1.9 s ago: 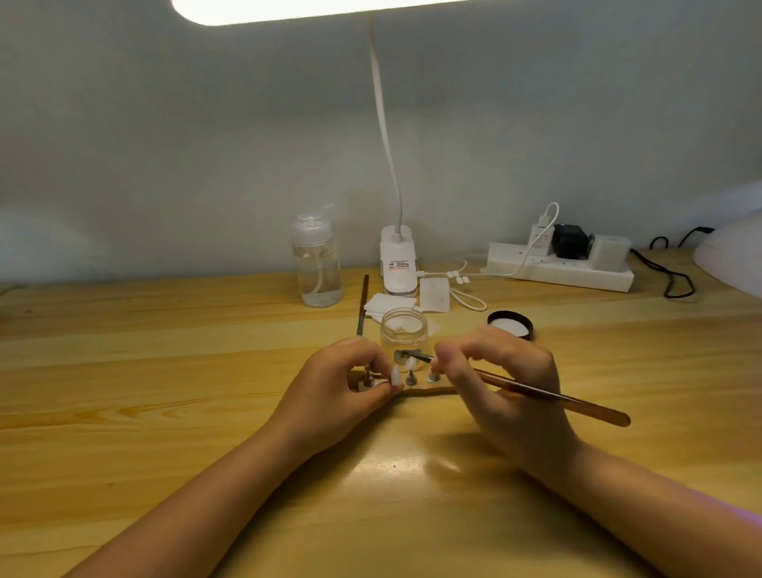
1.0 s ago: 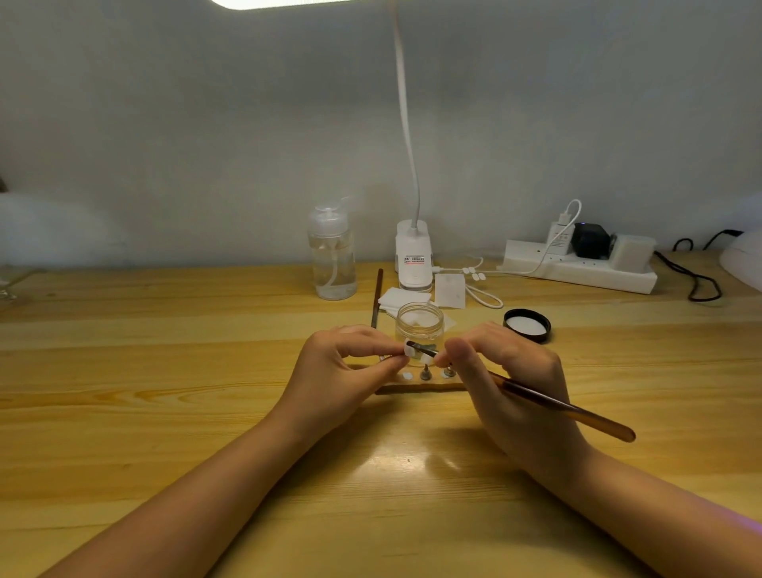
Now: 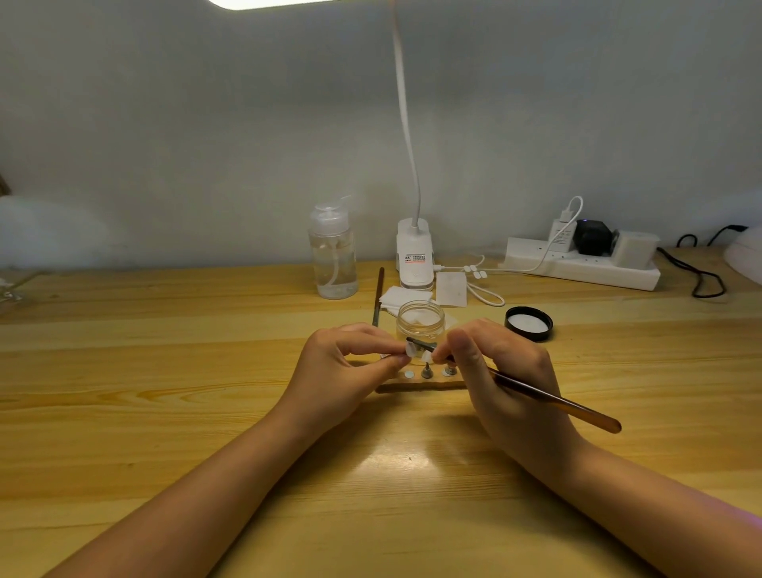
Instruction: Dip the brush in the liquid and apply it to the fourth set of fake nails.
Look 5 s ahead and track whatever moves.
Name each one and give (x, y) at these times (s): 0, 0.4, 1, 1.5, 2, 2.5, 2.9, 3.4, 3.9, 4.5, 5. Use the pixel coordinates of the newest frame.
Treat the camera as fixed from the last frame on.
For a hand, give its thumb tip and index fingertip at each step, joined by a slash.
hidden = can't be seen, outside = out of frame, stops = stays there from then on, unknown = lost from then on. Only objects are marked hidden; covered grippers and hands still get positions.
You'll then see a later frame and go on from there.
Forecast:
copper-handled nail brush: (514, 383) (513, 384) (522, 390) (515, 379) (533, 381) (514, 374) (522, 380) (511, 376) (522, 385) (510, 380) (527, 381)

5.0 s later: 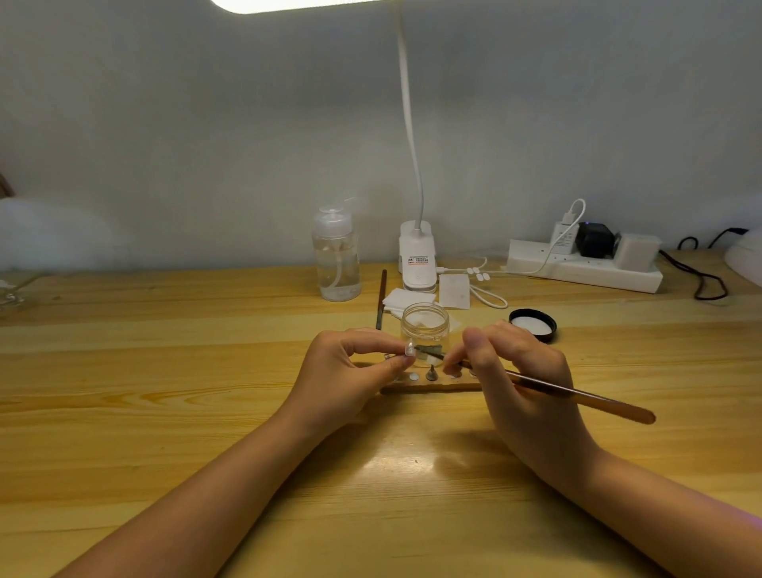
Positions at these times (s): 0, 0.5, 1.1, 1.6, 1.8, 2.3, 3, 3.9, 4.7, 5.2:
copper-handled nail brush: (535, 384) (526, 380) (519, 382) (550, 389) (520, 388) (537, 393) (527, 394) (525, 392) (531, 386) (515, 383)
right hand: (467, 332)/(445, 360) (470, 334)/(443, 362) (464, 332)/(440, 349) (480, 334)/(457, 372) (451, 334)/(437, 350) (468, 336)/(450, 373) (463, 337)/(443, 364) (459, 338)/(441, 364) (468, 330)/(447, 371) (457, 330)/(434, 351)

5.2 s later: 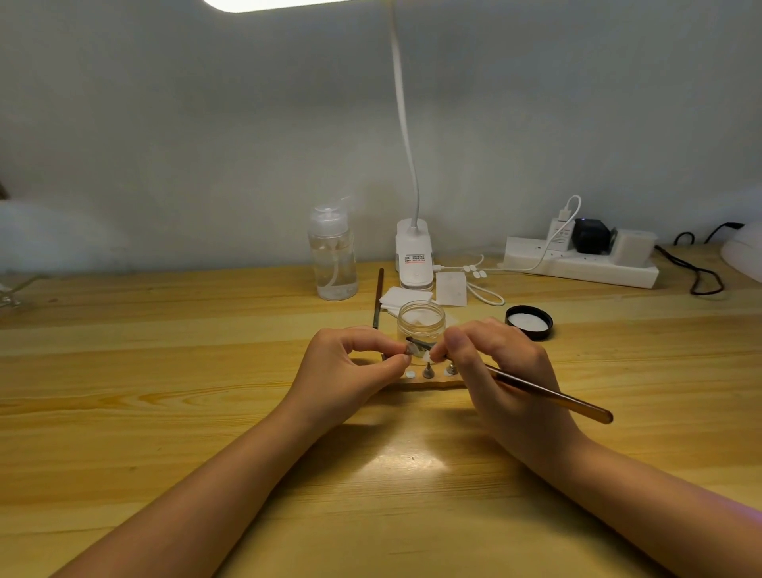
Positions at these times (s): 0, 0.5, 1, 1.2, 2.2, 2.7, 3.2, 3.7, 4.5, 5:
copper-handled nail brush: (510, 379) (534, 379) (519, 376) (531, 375) (520, 367) (531, 364) (546, 356) (470, 251) (492, 246) (508, 246)
right hand: (451, 327)/(429, 349) (468, 323)/(442, 361) (459, 325)/(435, 356) (472, 323)/(444, 366) (468, 318)/(437, 340) (474, 318)/(440, 348) (459, 317)/(450, 339) (412, 246)/(444, 275) (447, 226)/(471, 260) (462, 227)/(483, 261)

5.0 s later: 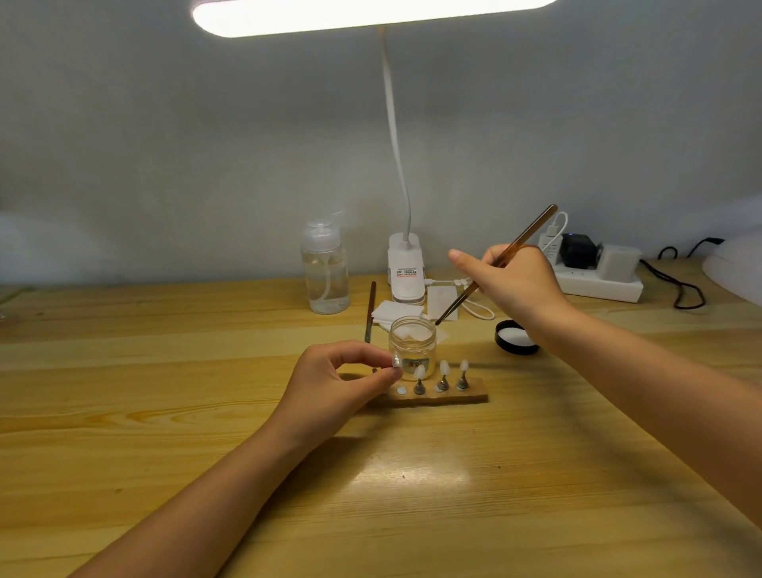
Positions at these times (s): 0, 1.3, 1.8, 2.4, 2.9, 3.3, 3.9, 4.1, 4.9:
copper-handled nail brush: (497, 263) (510, 368) (516, 377) (506, 387) (504, 382) (501, 395) (485, 397) (494, 399) (506, 387)
fake nail on metal peg: (396, 362) (397, 361) (394, 360) (382, 349) (378, 348) (384, 351) stops
left hand: (402, 369)/(406, 361) (397, 368)/(405, 356) (396, 367)/(402, 355) (389, 358)/(389, 344) (382, 355)/(389, 343) (389, 359)/(391, 348) (386, 357)/(391, 346) (387, 354)/(391, 342) (389, 360)/(389, 346)
right hand: (452, 244)/(472, 278) (457, 325)/(428, 345) (474, 324)/(437, 345) (459, 332)/(426, 350) (449, 332)/(424, 340) (434, 348)/(424, 353) (427, 351)/(411, 358) (431, 353)/(415, 364) (452, 341)/(421, 368)

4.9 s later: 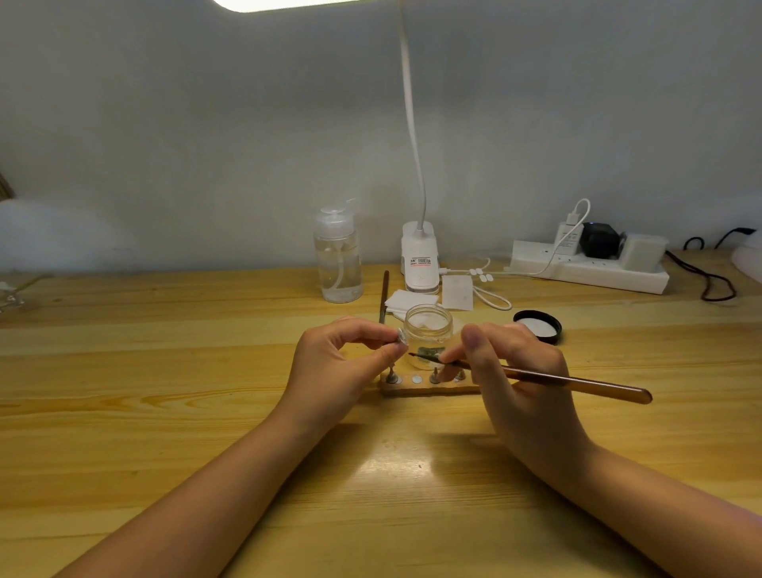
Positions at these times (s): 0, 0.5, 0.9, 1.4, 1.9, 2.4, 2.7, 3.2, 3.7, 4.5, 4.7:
copper-handled nail brush: (530, 375) (518, 375) (508, 370) (508, 372) (522, 373) (527, 374) (527, 372) (502, 376) (497, 367) (499, 370) (513, 373)
fake nail on metal peg: (402, 337) (403, 340) (403, 338) (404, 336) (401, 338) (399, 338) (391, 342) (386, 340) (388, 341) stops
right hand: (473, 326)/(439, 355) (462, 325)/(432, 350) (457, 322)/(427, 337) (455, 318)/(427, 339) (467, 319)/(438, 343) (465, 327)/(436, 361) (466, 322)/(437, 343) (437, 335)/(412, 351) (444, 325)/(413, 335) (444, 326)/(411, 339) (452, 330)/(421, 351)

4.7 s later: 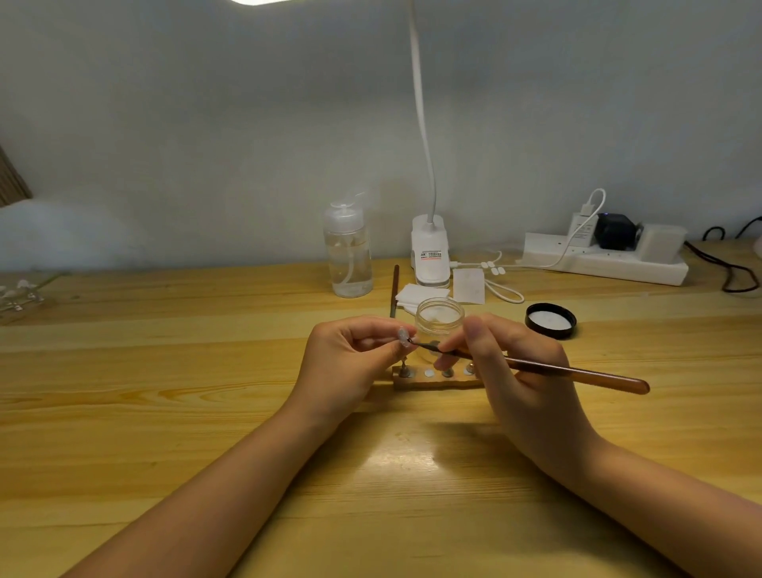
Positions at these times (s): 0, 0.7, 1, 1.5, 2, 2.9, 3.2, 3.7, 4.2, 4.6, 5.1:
copper-handled nail brush: (529, 366) (573, 337) (570, 340) (567, 340) (569, 339) (562, 339) (561, 340) (566, 337) (573, 316) (494, 242) (459, 267)
fake nail on metal peg: (404, 337) (429, 346) (429, 360) (429, 362) (426, 362) (415, 366) stops
fake nail on metal peg: (448, 368) (448, 368) (448, 368) (448, 368) (448, 368) (437, 363) (437, 363) (435, 349) (420, 322) stops
left hand: (416, 342)/(420, 327) (444, 357)/(435, 327) (444, 366)/(438, 328) (440, 371)/(433, 332) (445, 379)/(433, 346) (445, 380)/(446, 371) (447, 378)/(448, 371) (440, 358)/(445, 346) (429, 331)/(435, 310) (422, 334)/(427, 309) (419, 332)/(427, 310)
right hand: (466, 323)/(434, 344) (520, 294)/(481, 317) (518, 298)/(478, 322) (513, 299)/(477, 324) (516, 297)/(478, 322) (508, 299)/(473, 323) (507, 301)/(472, 325) (513, 296)/(477, 319) (516, 277)/(507, 287) (436, 239)/(465, 263) (406, 272)/(428, 279)

